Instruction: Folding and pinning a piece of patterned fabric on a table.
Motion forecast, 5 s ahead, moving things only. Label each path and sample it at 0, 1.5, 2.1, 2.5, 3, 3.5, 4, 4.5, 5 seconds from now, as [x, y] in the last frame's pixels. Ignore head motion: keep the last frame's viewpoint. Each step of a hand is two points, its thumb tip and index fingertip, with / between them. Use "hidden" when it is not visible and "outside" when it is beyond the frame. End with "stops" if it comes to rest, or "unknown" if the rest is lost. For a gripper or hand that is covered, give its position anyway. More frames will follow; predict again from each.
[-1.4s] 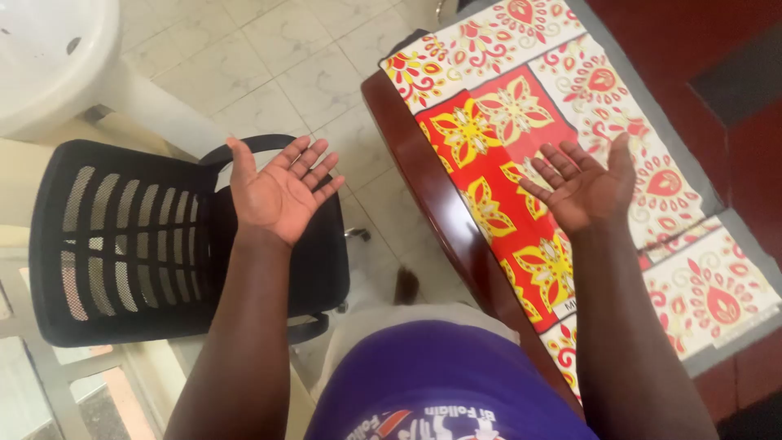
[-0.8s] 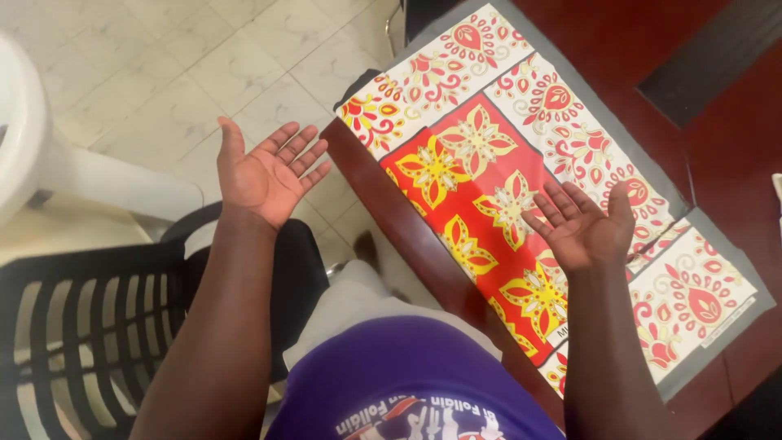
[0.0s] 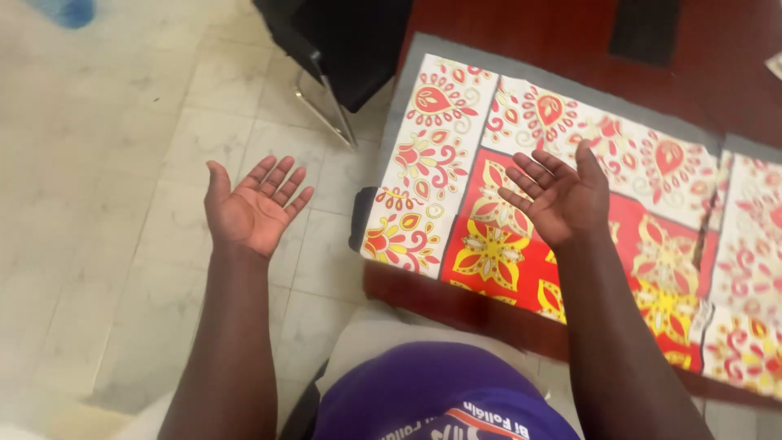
red, yellow and white patterned fabric with black border: [538, 202] [538, 202] [538, 202] [538, 202] [538, 202] [538, 202] [538, 202] [501, 197] [498, 187]
left hand: [207, 160]/[274, 158] [157, 49]/[143, 62] outside/[151, 1] outside [381, 50]/[373, 64] [391, 125]/[389, 127] [379, 161]/[375, 165] [374, 157]/[373, 164] [366, 160]/[364, 169]
right hand: [588, 145]/[536, 155] [436, 90]/[420, 94] [417, 98]/[400, 100] [447, 82]/[433, 84] [437, 162]/[424, 158] [398, 201]/[391, 198] [378, 232]/[366, 262] [359, 220]/[362, 228] [362, 228]/[367, 233]

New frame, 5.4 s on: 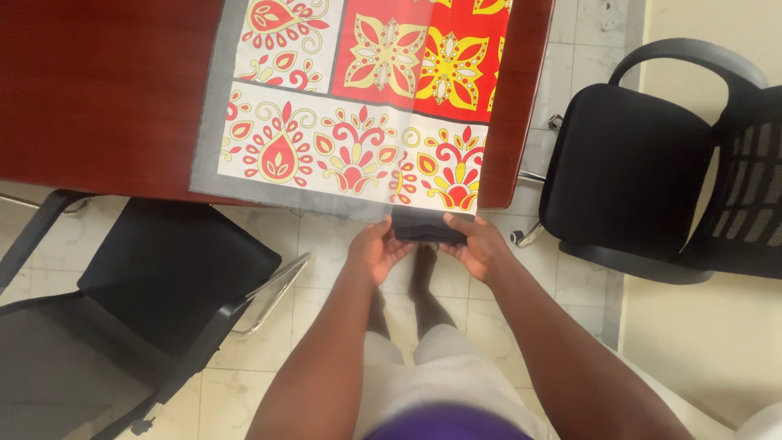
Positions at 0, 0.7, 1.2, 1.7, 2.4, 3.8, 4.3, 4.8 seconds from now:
red, yellow and white patterned fabric with black border: [384, 61] [383, 58] [377, 57] [352, 63] [321, 50] [316, 29] [328, 34] [337, 42]
left hand: [386, 217]/[392, 217] [351, 213]/[355, 216] [278, 195]/[286, 201] [202, 187]/[200, 196] [200, 170]/[186, 167] [245, 182]/[244, 173] [232, 172]/[229, 166] [249, 181]/[247, 190]
right hand: [450, 217]/[449, 212] [451, 223]/[452, 221] [436, 193]/[453, 188] [326, 174]/[335, 181] [272, 159]/[285, 171] [265, 163]/[264, 172] [296, 171]/[300, 180] [293, 192]/[298, 188]

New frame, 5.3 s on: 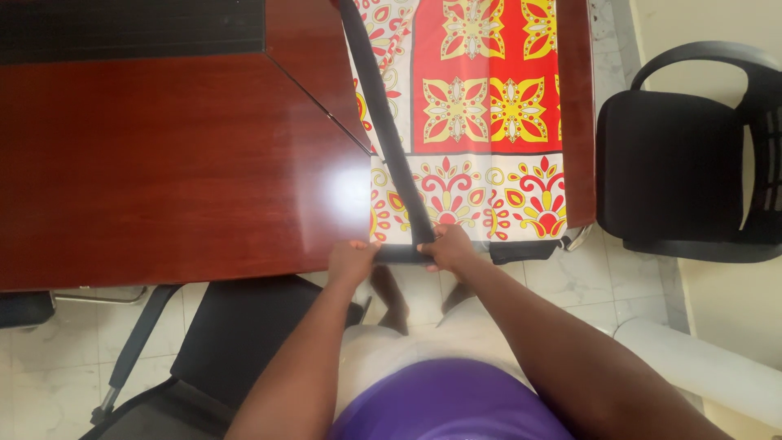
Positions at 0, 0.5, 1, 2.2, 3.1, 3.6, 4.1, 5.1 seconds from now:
red, yellow and white patterned fabric with black border: [456, 110] [456, 109] [455, 110] [453, 109] [451, 107] [457, 94] [458, 86] [454, 85]
left hand: [378, 245]/[371, 256] [381, 254]/[368, 261] [384, 238]/[372, 239] [377, 250]/[365, 254] [367, 225]/[357, 236] [380, 168]/[377, 176] [378, 145]/[379, 153] [384, 151]/[384, 149]
right hand: [418, 248]/[422, 244] [431, 241]/[437, 244] [430, 243]/[438, 254] [427, 239]/[443, 241] [427, 217]/[439, 225] [438, 187]/[449, 199] [428, 148]/[436, 156] [404, 152]/[408, 156]

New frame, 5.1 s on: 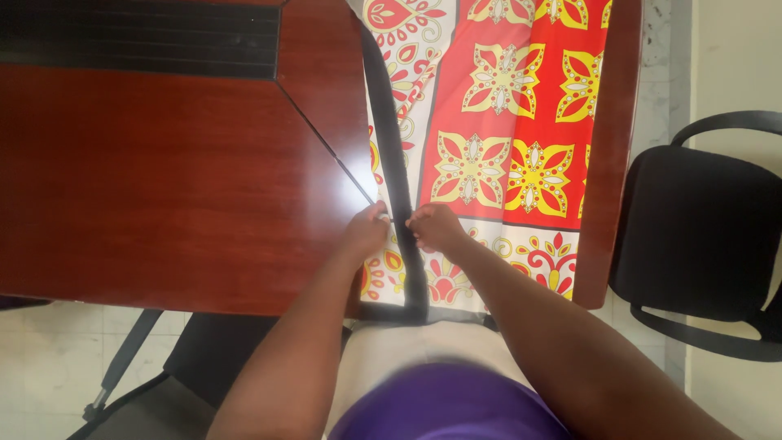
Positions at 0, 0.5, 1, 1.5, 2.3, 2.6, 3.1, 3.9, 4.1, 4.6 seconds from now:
left hand: [385, 220]/[386, 213] [391, 220]/[387, 210] [391, 219]/[388, 211] [391, 220]/[388, 209] [390, 221]/[389, 213] [393, 222]/[392, 210] [391, 222]/[389, 205] [394, 240]/[394, 235] [394, 241]/[396, 235] [385, 253]/[391, 253]
right hand: [407, 223]/[411, 226] [411, 223]/[422, 223] [410, 224]/[419, 226] [412, 225]/[420, 224] [403, 221]/[412, 211] [417, 213]/[417, 219] [431, 221]/[438, 221] [418, 250]/[440, 243] [423, 262]/[438, 252] [416, 277]/[424, 268]

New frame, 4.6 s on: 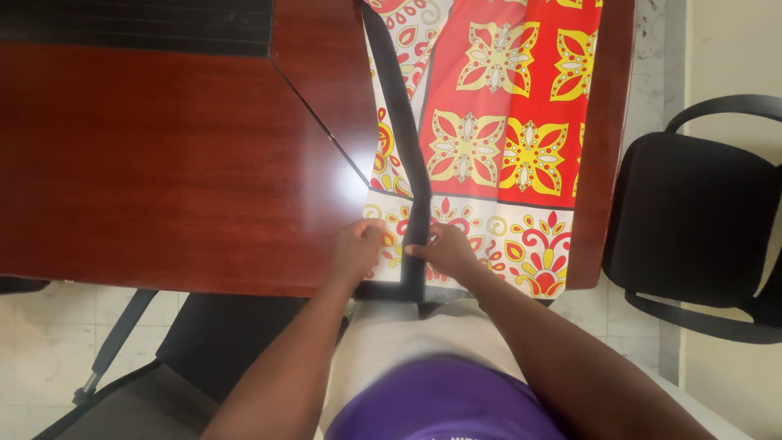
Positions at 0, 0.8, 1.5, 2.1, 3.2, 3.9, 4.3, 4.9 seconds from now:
red, yellow and white patterned fabric with black border: [466, 143] [468, 144] [473, 153] [466, 163] [476, 139] [476, 114] [476, 113] [474, 107]
left hand: [378, 226]/[385, 227] [387, 231]/[392, 231] [397, 245]/[398, 242] [387, 269]/[389, 264] [395, 192]/[390, 190] [385, 145]/[387, 155] [385, 165]/[386, 165] [383, 143]/[391, 154]
right hand: [410, 251]/[418, 243] [415, 273]/[426, 276] [413, 278]/[415, 273] [418, 301]/[429, 305] [451, 200]/[454, 206] [442, 127]/[445, 133] [414, 118]/[420, 121] [415, 107]/[415, 116]

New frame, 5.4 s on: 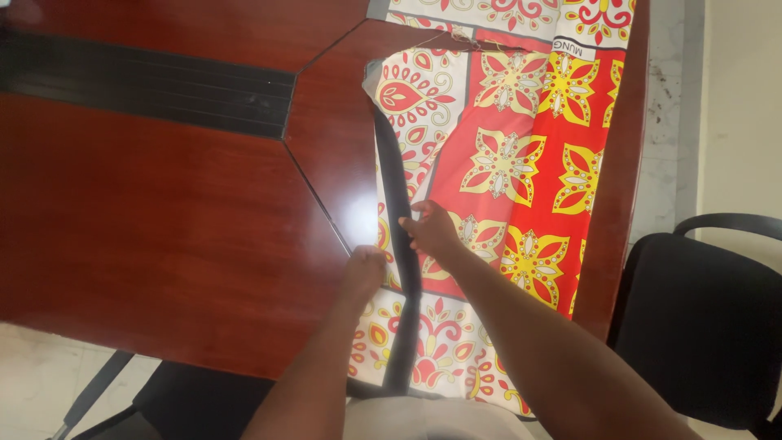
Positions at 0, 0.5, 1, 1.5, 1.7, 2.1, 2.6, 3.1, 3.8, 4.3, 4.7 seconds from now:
red, yellow and white patterned fabric with black border: [474, 226] [474, 228] [477, 228] [475, 231] [475, 230] [474, 233] [476, 232] [475, 235] [468, 251] stops
left hand: [377, 253]/[381, 255] [376, 252]/[381, 256] [378, 248]/[380, 253] [381, 251]/[384, 256] [381, 251]/[382, 254] [382, 256]/[385, 249] [385, 253]/[387, 247] [418, 308]/[412, 283] [384, 365]/[380, 346] outside outside/[394, 439]
right hand: [401, 222]/[412, 211] [421, 218]/[421, 221] [453, 226]/[452, 230] [428, 258]/[439, 250] [443, 256]/[461, 237] [403, 274]/[402, 275] [430, 262]/[424, 256] [447, 282]/[438, 271] [504, 364]/[490, 348] outside outside/[635, 436]

